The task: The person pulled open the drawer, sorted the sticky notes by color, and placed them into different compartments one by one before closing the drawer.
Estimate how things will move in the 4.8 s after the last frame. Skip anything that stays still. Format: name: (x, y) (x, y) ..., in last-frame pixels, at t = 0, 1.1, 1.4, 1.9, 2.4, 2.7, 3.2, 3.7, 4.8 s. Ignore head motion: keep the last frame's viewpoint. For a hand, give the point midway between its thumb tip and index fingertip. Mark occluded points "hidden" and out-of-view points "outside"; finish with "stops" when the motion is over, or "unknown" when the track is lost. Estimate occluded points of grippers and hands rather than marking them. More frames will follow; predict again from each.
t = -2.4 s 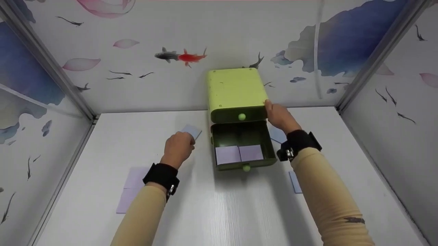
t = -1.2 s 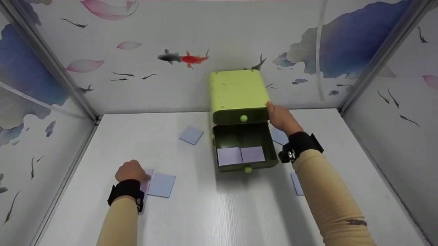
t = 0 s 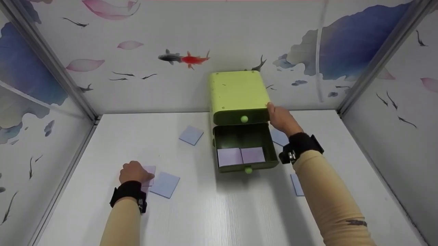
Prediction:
purple sticky note pad: (148, 175) (149, 173) (149, 173) (149, 171) (154, 165) (165, 159) (190, 153) (218, 146) (253, 150)
left hand: (150, 174) (153, 173) (153, 169) (154, 161) (158, 154) (169, 149) (193, 145) (221, 139) (256, 141)

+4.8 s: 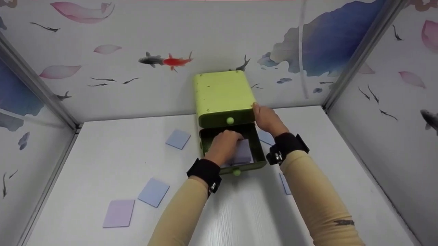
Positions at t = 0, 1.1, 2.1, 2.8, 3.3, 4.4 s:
left hand: (243, 142) (244, 149) (235, 146) (221, 146) (195, 153) (130, 205)

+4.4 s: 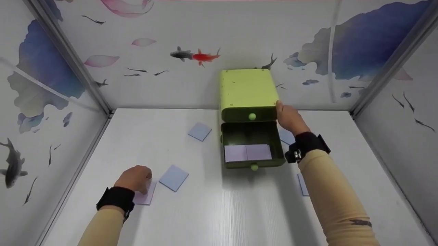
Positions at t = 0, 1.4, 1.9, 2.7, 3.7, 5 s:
purple sticky note pad: (144, 193) (148, 189) (149, 183) (161, 167) (205, 153) (243, 148)
left hand: (152, 187) (156, 179) (156, 171) (167, 154) (211, 142) (247, 137)

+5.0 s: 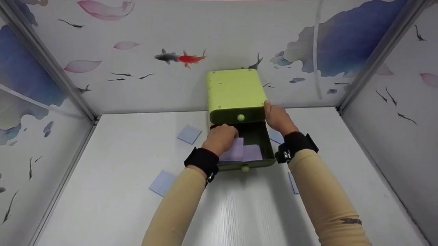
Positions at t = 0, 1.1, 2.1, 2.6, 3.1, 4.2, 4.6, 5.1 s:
purple sticky note pad: (233, 150) (225, 152) (220, 156) stops
left hand: (237, 139) (229, 146) (228, 137) (218, 110) (213, 116) (211, 119) (212, 117) (211, 115)
right hand: (269, 108) (269, 109) (269, 107) (269, 106) (269, 107) (272, 173) (253, 179) (243, 173)

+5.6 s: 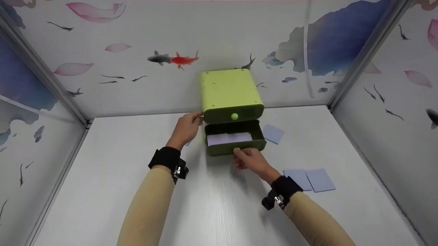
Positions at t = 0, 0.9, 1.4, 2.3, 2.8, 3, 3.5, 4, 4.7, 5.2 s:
green drawer with round knob: (235, 138) (232, 130) stops
green drawer with round knob: hidden (226, 141) (226, 141) (230, 139) (231, 139) (231, 139) (231, 142) (232, 146) (233, 150) (233, 154)
left hand: (205, 116) (205, 116) (204, 115) (209, 125) stops
right hand: (237, 155) (232, 135) (232, 135) (235, 146) (231, 145) (232, 145) (232, 151) (234, 159) (235, 167) (237, 175)

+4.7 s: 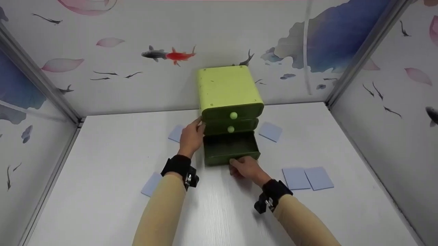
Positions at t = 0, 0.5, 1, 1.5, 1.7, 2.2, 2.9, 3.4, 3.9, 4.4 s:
right hand: (234, 166) (236, 174) (237, 177) (245, 183) (254, 181) (277, 164) (275, 140) (272, 145) stops

